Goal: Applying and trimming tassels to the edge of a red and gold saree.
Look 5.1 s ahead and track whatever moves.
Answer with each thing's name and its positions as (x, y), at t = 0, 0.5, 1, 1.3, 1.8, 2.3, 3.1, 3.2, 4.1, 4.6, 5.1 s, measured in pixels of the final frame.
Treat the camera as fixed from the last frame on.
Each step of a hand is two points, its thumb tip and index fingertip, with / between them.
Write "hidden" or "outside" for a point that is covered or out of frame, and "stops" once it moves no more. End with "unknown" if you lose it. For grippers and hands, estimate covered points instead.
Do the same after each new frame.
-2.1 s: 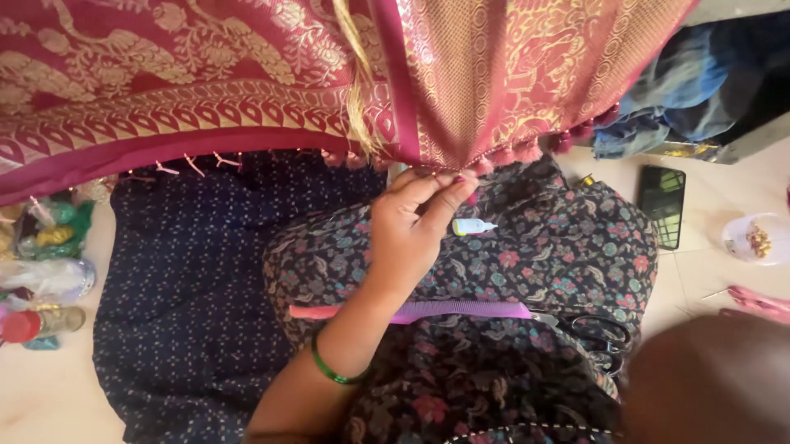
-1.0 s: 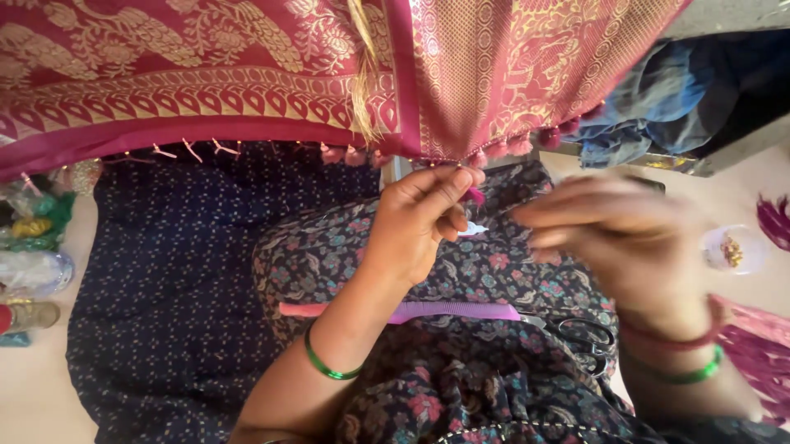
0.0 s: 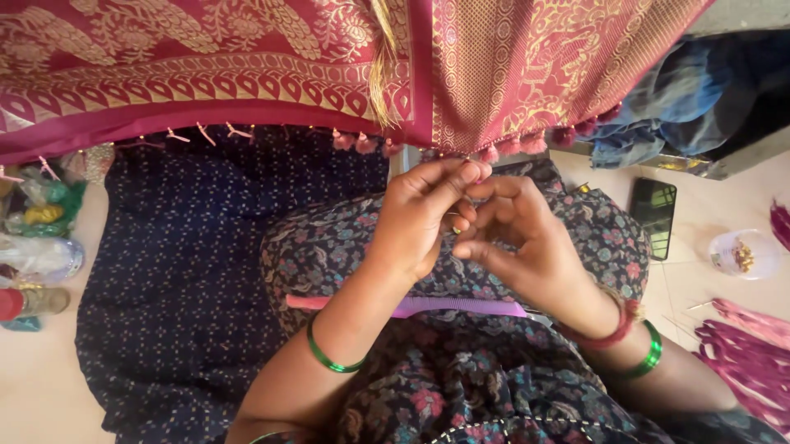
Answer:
red and gold saree: (370, 68) (363, 72) (345, 57) (344, 64) (355, 58) (359, 55) (360, 56) (352, 55) (355, 45) (359, 51) (352, 48)
magenta tassel: (474, 196) (468, 208) (442, 166) (443, 169) (445, 174) (450, 173) (456, 176) (448, 175) (453, 175) (455, 175) (460, 173)
left hand: (467, 170)/(481, 171) (468, 191)/(476, 187) (437, 170)/(443, 155) (438, 172)/(432, 159) (437, 184)/(442, 177) (443, 181)/(438, 169) (446, 188)/(448, 175) (442, 184)/(444, 173) (440, 181)/(442, 175) (448, 189)/(449, 173) (441, 175)/(432, 174)
right hand: (466, 248)/(475, 196) (507, 158)/(495, 152) (432, 135)/(419, 125) (434, 142)/(425, 130) (480, 186)/(471, 164) (471, 180)/(481, 144) (479, 198)/(479, 182) (479, 204)/(475, 191) (463, 173)/(457, 143) (511, 206)/(485, 192) (455, 161)/(432, 141)

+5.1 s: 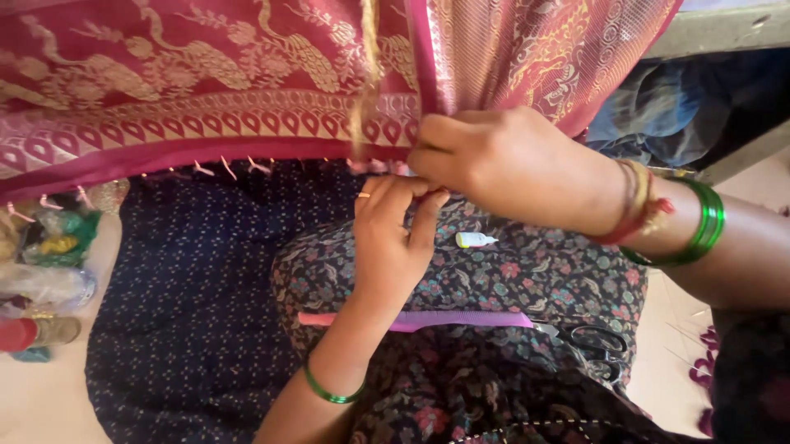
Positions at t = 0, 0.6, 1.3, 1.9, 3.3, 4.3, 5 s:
left hand: (440, 193)/(431, 192) (460, 198)/(462, 186) (456, 192)/(450, 192) (456, 206)/(448, 205) (454, 201)/(453, 200) (461, 216)/(454, 208) (450, 195)/(443, 187)
right hand: (452, 179)/(430, 161) (481, 183)/(479, 179) (476, 192)/(473, 189) (468, 192)/(469, 182) (480, 195)/(477, 181) (473, 203)/(473, 194) (488, 191)/(485, 181)

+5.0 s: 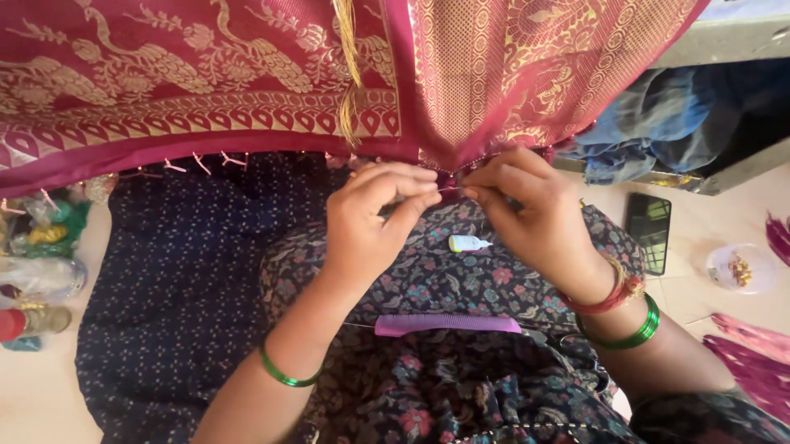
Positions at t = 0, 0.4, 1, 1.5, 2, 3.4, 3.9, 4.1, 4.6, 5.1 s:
red and gold saree: (348, 78) (346, 80) (338, 86) (342, 83) (337, 82) (347, 79) (342, 83) (342, 83) (320, 93) (320, 93)
black-handled scissors: (563, 340) (563, 340) (563, 340) (563, 340) (563, 340) (563, 340) (563, 340) (563, 340) (563, 340) (530, 354)
piece of gold thread: (449, 189) (439, 172) hidden hidden hidden hidden hidden (447, 188) (416, 177) (388, 166)
left hand: (435, 195)/(428, 188) (424, 173)/(419, 176) (451, 198)/(449, 188) (428, 194)/(421, 192) (434, 201)/(431, 199) (426, 183)/(433, 154) (425, 186)/(418, 187) (420, 180)/(416, 180) (421, 200)/(420, 198) (392, 180)/(388, 179)
right hand: (474, 191)/(470, 181) (479, 191)/(456, 181) (470, 184)/(465, 173) (448, 196)/(432, 178) (463, 187)/(457, 182) (485, 189)/(485, 183) (479, 193)/(487, 199) (481, 201)/(480, 201) (464, 268)/(460, 261) (584, 397)/(553, 354)

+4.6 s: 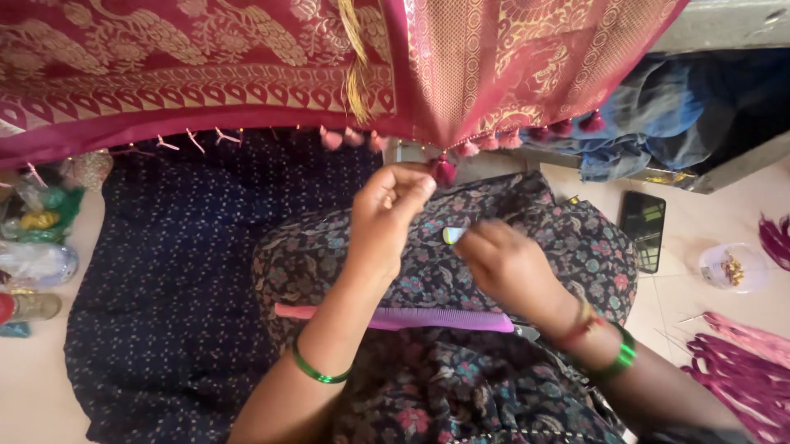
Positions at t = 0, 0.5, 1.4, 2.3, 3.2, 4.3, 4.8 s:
red and gold saree: (346, 68) (346, 68) (346, 68) (314, 61) stops
black-handled scissors: (541, 338) (530, 345) (510, 280) (556, 227) (430, 157) (496, 228) (478, 319)
magenta tassel: (443, 171) (443, 171) (394, 153) (408, 131) (403, 118) stops
piece of gold thread: (426, 159) (398, 147) (395, 155) hidden hidden hidden (416, 186)
left hand: (430, 184)/(428, 182) (401, 162)/(397, 161) (383, 162)/(379, 163) (409, 122)/(422, 120) (412, 141)/(421, 135) (382, 162)/(387, 160) (413, 163)/(422, 160)
right hand: (469, 256)/(466, 248) (581, 391)/(552, 346) (550, 335)/(551, 326) (581, 275)/(607, 256) (498, 213)/(548, 167) (541, 277)/(563, 248) (439, 206)/(434, 185)

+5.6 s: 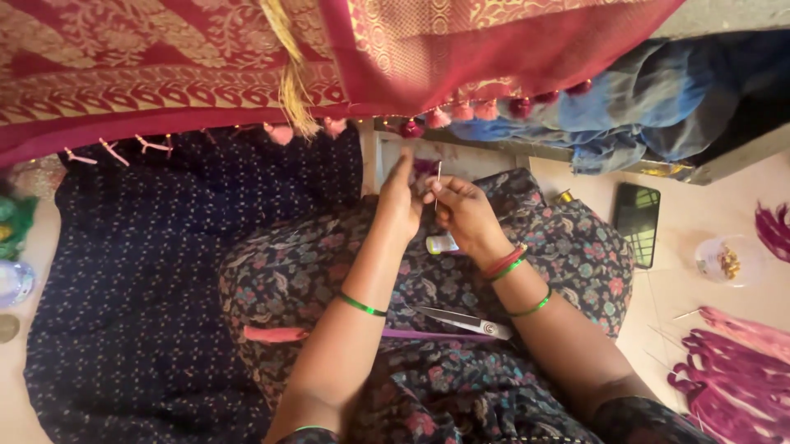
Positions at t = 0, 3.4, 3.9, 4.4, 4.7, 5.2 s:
red and gold saree: (315, 59) (416, 65) (412, 52) (404, 32) stops
left hand: (409, 159)/(422, 158) outside unknown

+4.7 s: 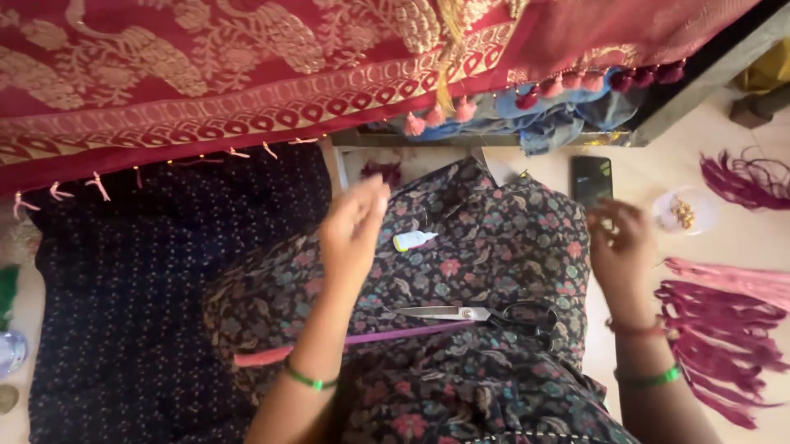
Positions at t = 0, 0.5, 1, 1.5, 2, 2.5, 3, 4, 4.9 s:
pink-purple tail comb: (401, 333) (401, 333) (401, 333) (401, 333) (401, 333) (380, 323) (458, 243) (542, 219) (559, 208)
small glue bottle: (412, 241) (412, 241) (445, 224) (482, 220) (454, 215) stops
magenta thread bundle with needle: (716, 339) (716, 339) (716, 339) (749, 334) (568, 253) (355, 216) (307, 197) (562, 246) (532, 247)
left hand: (384, 201)/(380, 186) (419, 142)/(416, 139) (460, 239)/(453, 211) (478, 248)/(474, 227) (553, 259)/(567, 236) (320, 185)/(321, 154) (266, 158)/(271, 145) (495, 267)/(500, 276) (456, 265)/(461, 273)
right hand: (601, 216)/(600, 210) (652, 250)/(652, 244) (770, 273)/(767, 270) (651, 295)/(653, 296) (569, 258)/(571, 240) (447, 324)/(433, 304) (506, 278)/(493, 261) (604, 248)/(612, 249) (612, 245)/(617, 244)

